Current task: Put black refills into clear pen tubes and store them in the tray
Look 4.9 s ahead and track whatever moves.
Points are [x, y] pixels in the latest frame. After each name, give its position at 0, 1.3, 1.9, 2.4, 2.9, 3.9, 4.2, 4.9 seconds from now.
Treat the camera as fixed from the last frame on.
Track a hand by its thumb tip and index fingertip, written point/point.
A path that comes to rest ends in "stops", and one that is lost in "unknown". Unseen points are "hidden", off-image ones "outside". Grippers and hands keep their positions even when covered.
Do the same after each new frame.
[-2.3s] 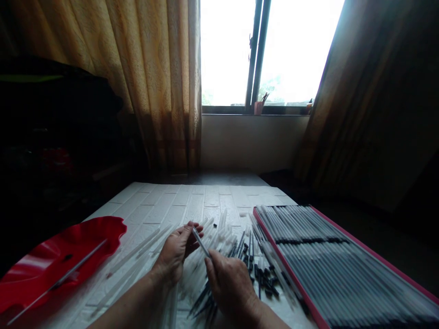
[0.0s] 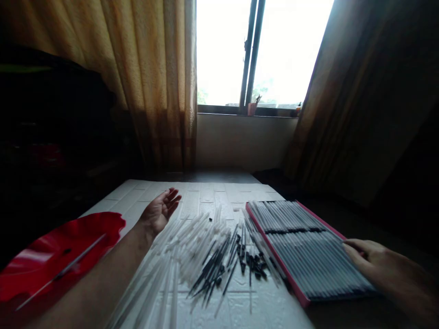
clear pen tube: hidden hidden hidden hidden hidden [198, 254] [193, 249] [185, 238]
black pen refill: hidden hidden hidden hidden hidden hidden [217, 254] [217, 232]
left hand: [169, 194]/[172, 191] [172, 265]/[171, 243] [173, 308]/[182, 265] [197, 268]/[206, 247] [189, 262]/[199, 243] [187, 258]/[192, 253] [184, 254]/[188, 246] [178, 245]/[181, 239]
right hand: [339, 243]/[338, 244] [254, 255]/[250, 260] [265, 260]/[262, 268] [247, 222]/[247, 220] unknown

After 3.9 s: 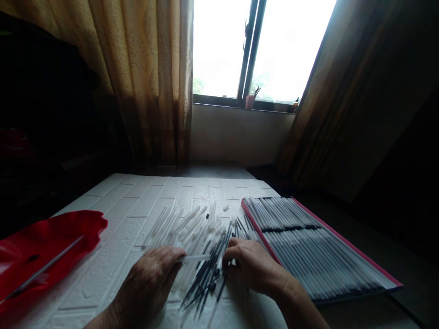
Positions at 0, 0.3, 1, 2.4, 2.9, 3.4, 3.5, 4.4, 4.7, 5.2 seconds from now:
clear pen tube: [191, 258] [185, 252] [176, 239] [185, 256] [189, 259] stops
black pen refill: hidden [211, 255] [213, 232] hidden hidden hidden hidden hidden hidden hidden
left hand: [178, 263]/[184, 256] [175, 259]/[180, 249] [168, 249]/[172, 241] [174, 268]/[182, 253] [177, 271]/[186, 259] [180, 269]/[190, 262] stops
right hand: [230, 269]/[224, 270] [233, 254]/[232, 262] [246, 230]/[240, 233] [214, 277]/[212, 284] [217, 258]/[210, 257] [214, 254]/[208, 257] [214, 254]/[208, 257] [214, 252]/[217, 265] [214, 256]/[212, 260] [215, 255]/[213, 259]

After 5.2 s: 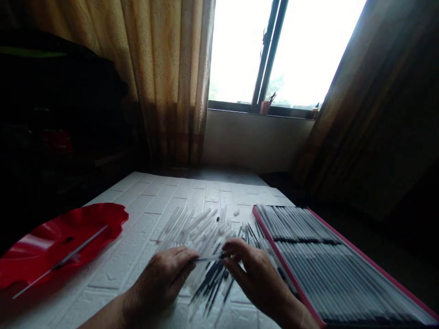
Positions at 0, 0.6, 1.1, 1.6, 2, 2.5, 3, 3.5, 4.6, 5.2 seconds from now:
clear pen tube: [204, 259] [205, 259] [204, 261] [205, 264] [207, 265] [214, 256] [236, 227] [231, 238] [212, 265] [209, 259]
left hand: [193, 264]/[202, 262] [194, 265]/[202, 262] [194, 265]/[203, 262] [193, 265]/[202, 263] [195, 266]/[199, 266] [198, 254]/[200, 245] [213, 232]/[209, 230] [207, 234]/[204, 233] [200, 264]/[201, 265] [196, 243]/[183, 263]
right hand: [226, 257]/[224, 261] [225, 261]/[224, 264] [224, 262]/[227, 272] [222, 267]/[227, 276] [226, 259]/[233, 281] [232, 260]/[228, 265] [251, 240]/[241, 231] [240, 243]/[229, 235] [226, 268]/[220, 273] [223, 267]/[222, 280]

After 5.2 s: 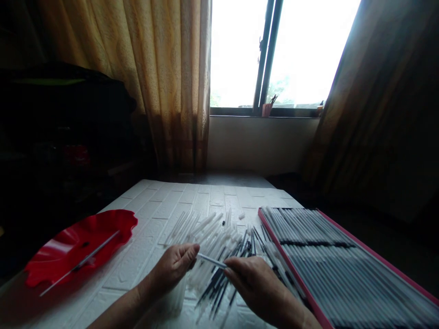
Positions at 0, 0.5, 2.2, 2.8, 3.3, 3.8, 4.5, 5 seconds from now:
right hand: [227, 269]/[227, 283] [226, 270]/[228, 286] [404, 277]/[398, 276] [398, 274]/[388, 275] [284, 240]/[284, 246] [228, 238]/[220, 237] [233, 237]/[231, 238] [239, 230]/[237, 230]

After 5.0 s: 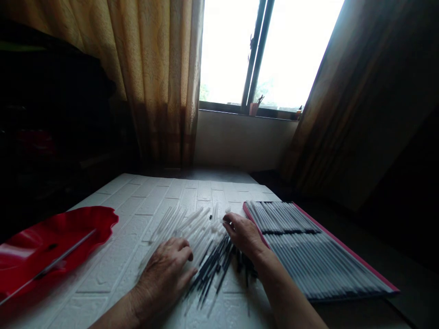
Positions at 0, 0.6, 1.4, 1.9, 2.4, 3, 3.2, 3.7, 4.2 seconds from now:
clear pen tube: hidden hidden [173, 226] [178, 232] [178, 232] [162, 224] [154, 217] [172, 229] [187, 238]
black pen refill: hidden hidden hidden [198, 237] [196, 237] [190, 216] [176, 203] hidden hidden
left hand: [190, 269]/[192, 265] [194, 277]/[190, 275] [183, 231]/[180, 236] [182, 230]/[179, 233] [185, 232]/[181, 235] [168, 224]/[169, 223] [159, 221]/[162, 217] [175, 226]/[178, 233] [188, 244]/[191, 249]
right hand: [225, 223]/[224, 223] [226, 223]/[223, 226] [200, 286]/[197, 289] [205, 240]/[205, 247] [198, 238]/[199, 239] [172, 190]/[179, 202] [192, 198]/[185, 198] [180, 221]/[180, 224] [188, 239]/[189, 244]

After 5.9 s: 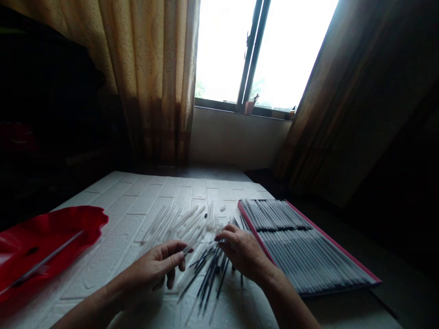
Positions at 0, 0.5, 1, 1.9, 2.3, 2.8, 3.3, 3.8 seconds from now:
clear pen tube: [190, 247] [191, 251] [198, 264] stops
left hand: [192, 256]/[191, 255] [194, 260]/[193, 263] [197, 273]/[200, 273] [197, 273]/[200, 279] [198, 273]/[198, 278] [198, 272]/[198, 282] [193, 274]/[197, 278] [193, 275]/[198, 275]
right hand: [221, 246]/[215, 245] [221, 268]/[217, 268] [214, 257]/[211, 254] [210, 259]/[207, 257] [208, 261]/[208, 258] [210, 260]/[205, 261] [210, 261]/[207, 268] [211, 262]/[207, 258]

